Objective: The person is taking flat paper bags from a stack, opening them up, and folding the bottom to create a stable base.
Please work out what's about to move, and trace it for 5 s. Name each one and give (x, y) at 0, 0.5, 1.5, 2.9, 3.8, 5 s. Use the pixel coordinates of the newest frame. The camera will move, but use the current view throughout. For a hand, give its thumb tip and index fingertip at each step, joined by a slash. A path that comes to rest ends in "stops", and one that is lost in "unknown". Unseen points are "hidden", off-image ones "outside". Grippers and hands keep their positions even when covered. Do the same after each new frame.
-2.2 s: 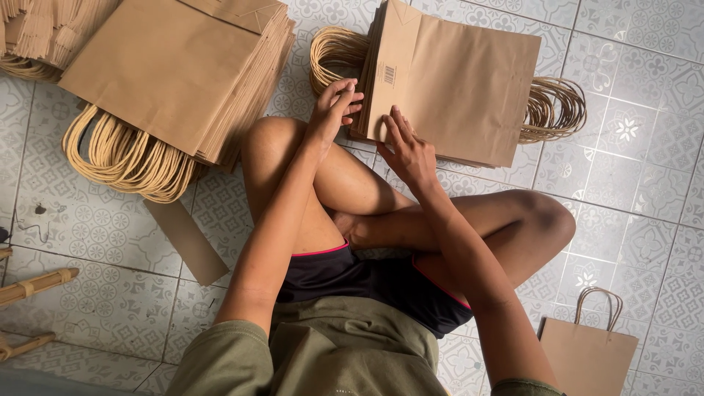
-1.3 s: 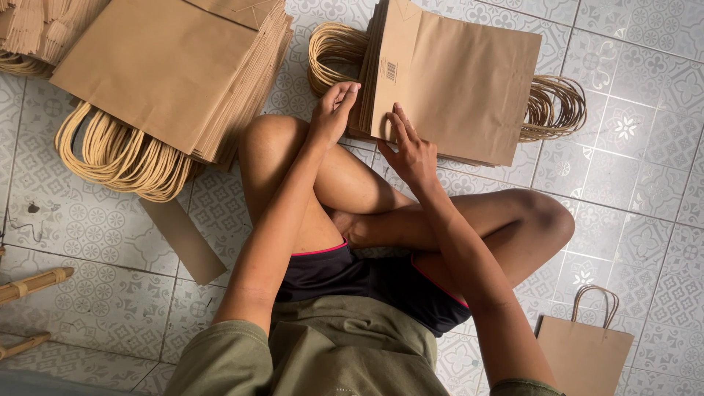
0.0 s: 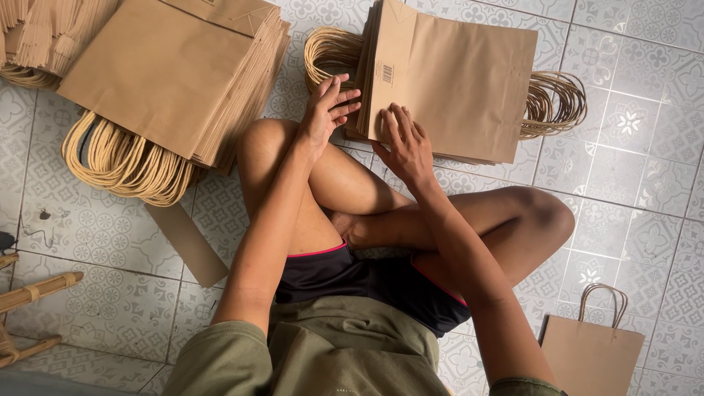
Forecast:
left hand: (337, 80)/(343, 76) (346, 83)/(351, 84) (358, 102)/(363, 96) (373, 125)/(373, 99) (378, 122)/(373, 110) (351, 116)/(353, 108)
right hand: (371, 137)/(383, 110) (373, 137)/(383, 110) (377, 136)/(388, 99) (404, 132)/(425, 97) (405, 133)/(427, 101) (372, 136)/(379, 99)

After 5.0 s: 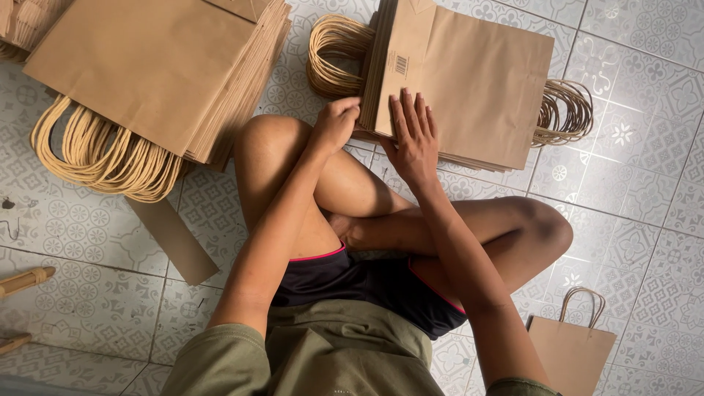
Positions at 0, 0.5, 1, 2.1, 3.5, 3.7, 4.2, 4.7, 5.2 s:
brown paper bag with handles: (465, 80) (465, 80) (462, 89) (460, 80) (477, 82) (490, 75) (490, 24) (469, 128) (461, 100)
left hand: (361, 110)/(361, 101) (376, 109)/(369, 76) (395, 65)/(381, 34) (395, 56)/(371, 44) (406, 66)/(383, 41) (405, 88)/(394, 72) (468, 116)/(449, 143) (304, 76)/(350, 48) (358, 95)/(314, 38)
right hand: (380, 132)/(393, 95) (478, 94)/(501, 75) (523, 84)/(539, 98) (519, 67)/(518, 107) (553, 98)/(577, 76) (597, 82)/(636, 58) (535, 173)/(507, 151) (563, 188)/(565, 172) (553, 118)/(576, 103)

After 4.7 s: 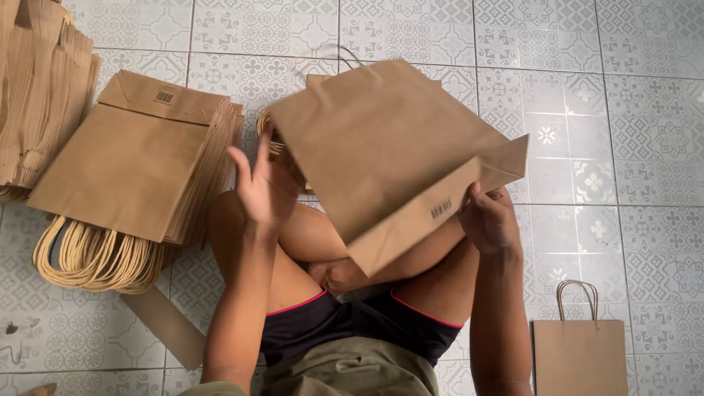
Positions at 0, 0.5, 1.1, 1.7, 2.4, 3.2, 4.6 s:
brown paper bag with handles: (385, 160) (372, 139) (373, 120) (376, 119) (378, 116) (378, 120) (380, 129)
left hand: (231, 154)/(266, 125) (289, 158)/(241, 125) (312, 132)/(292, 101) (327, 122)/(309, 99) (343, 151)/(319, 116) (332, 129)/(317, 95) (366, 109)/(354, 80)
right hand: (477, 186)/(475, 173) (454, 133)/(471, 117) (443, 110)/(457, 98) (422, 122)/(444, 100) (420, 115)/(450, 97) (417, 120)/(448, 102) (401, 131)/(426, 103)

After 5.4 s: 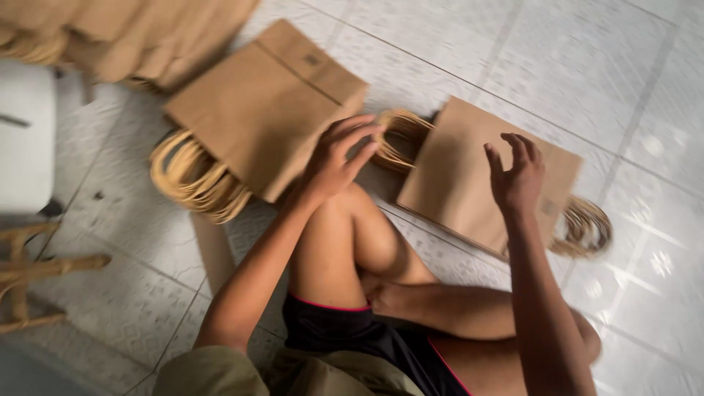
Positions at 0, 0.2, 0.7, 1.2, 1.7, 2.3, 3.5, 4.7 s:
brown paper bag with handles: (264, 108) (264, 108) (260, 95) (261, 108) (353, 251) outside outside outside
left hand: (376, 146)/(381, 130) (225, 152)/(219, 137) (195, 176)/(173, 159) (167, 173)/(154, 157) (127, 102)/(108, 82) outside/(428, 322) outside/(406, 375) outside
right hand: (484, 147)/(502, 136) (434, 106)/(441, 99) (366, 105)/(381, 78) (368, 128)/(380, 102) (438, 284)/(443, 253) outside outside outside

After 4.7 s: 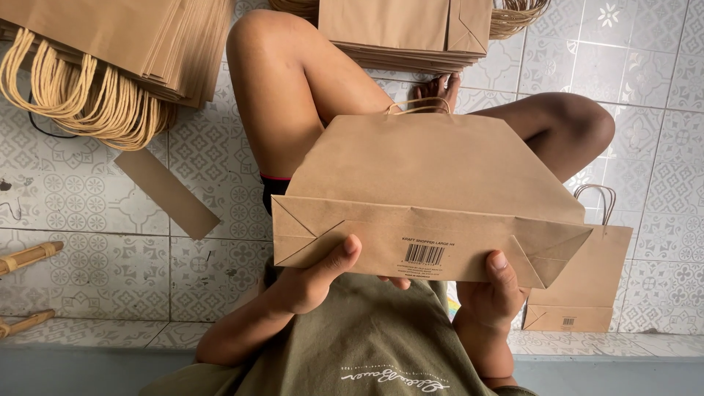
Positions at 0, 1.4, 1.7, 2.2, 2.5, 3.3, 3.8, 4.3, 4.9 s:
brown paper bag with handles: (429, 187) (437, 175) (440, 175) (441, 177) (432, 181) (442, 178) (433, 164) (433, 164) (407, 154)
left hand: (356, 245)/(394, 247) (384, 240)/(376, 279) (368, 241)/(368, 281) (353, 228)/(357, 275) (371, 241)/(374, 273) (379, 235)/(382, 252) (367, 229)/(352, 264) (363, 230)/(370, 241) (347, 233)/(360, 241)
right hand: (498, 263)/(513, 225) (402, 258)/(397, 263) (414, 258)/(407, 265) (429, 256)/(422, 258) (399, 261)/(391, 269) (495, 255)/(439, 290) (538, 257)/(480, 277) (547, 255)/(486, 270) (547, 247)/(492, 262)

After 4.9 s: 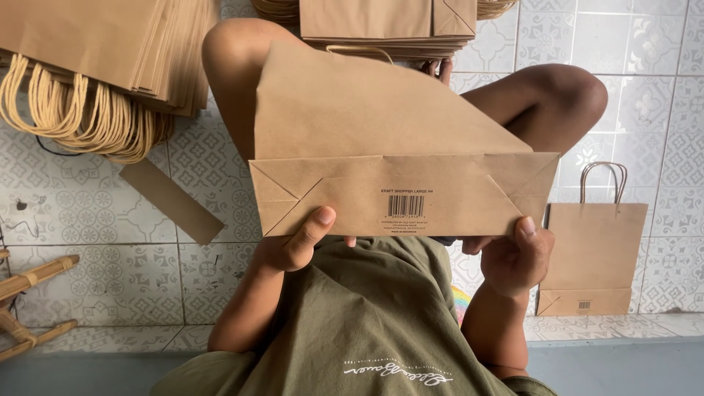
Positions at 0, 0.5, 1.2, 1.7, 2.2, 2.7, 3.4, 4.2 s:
brown paper bag with handles: (385, 143) (369, 140) (360, 155) (350, 161) (385, 148) (391, 129) (410, 114) (422, 110)
left hand: (330, 228)/(344, 234) (310, 219)/(318, 195) (299, 239)/(309, 225) (324, 214)/(311, 245) (323, 239)/(326, 208) (300, 235)/(306, 215) (314, 228)/(320, 213) (306, 225)/(306, 223)
right hand: (535, 225)/(482, 245) (525, 218)/(481, 233) (454, 230)/(447, 205) (448, 220)/(440, 203) (461, 191)/(466, 166) (514, 125)/(540, 86) (525, 148)/(541, 102) (548, 152)/(585, 104)

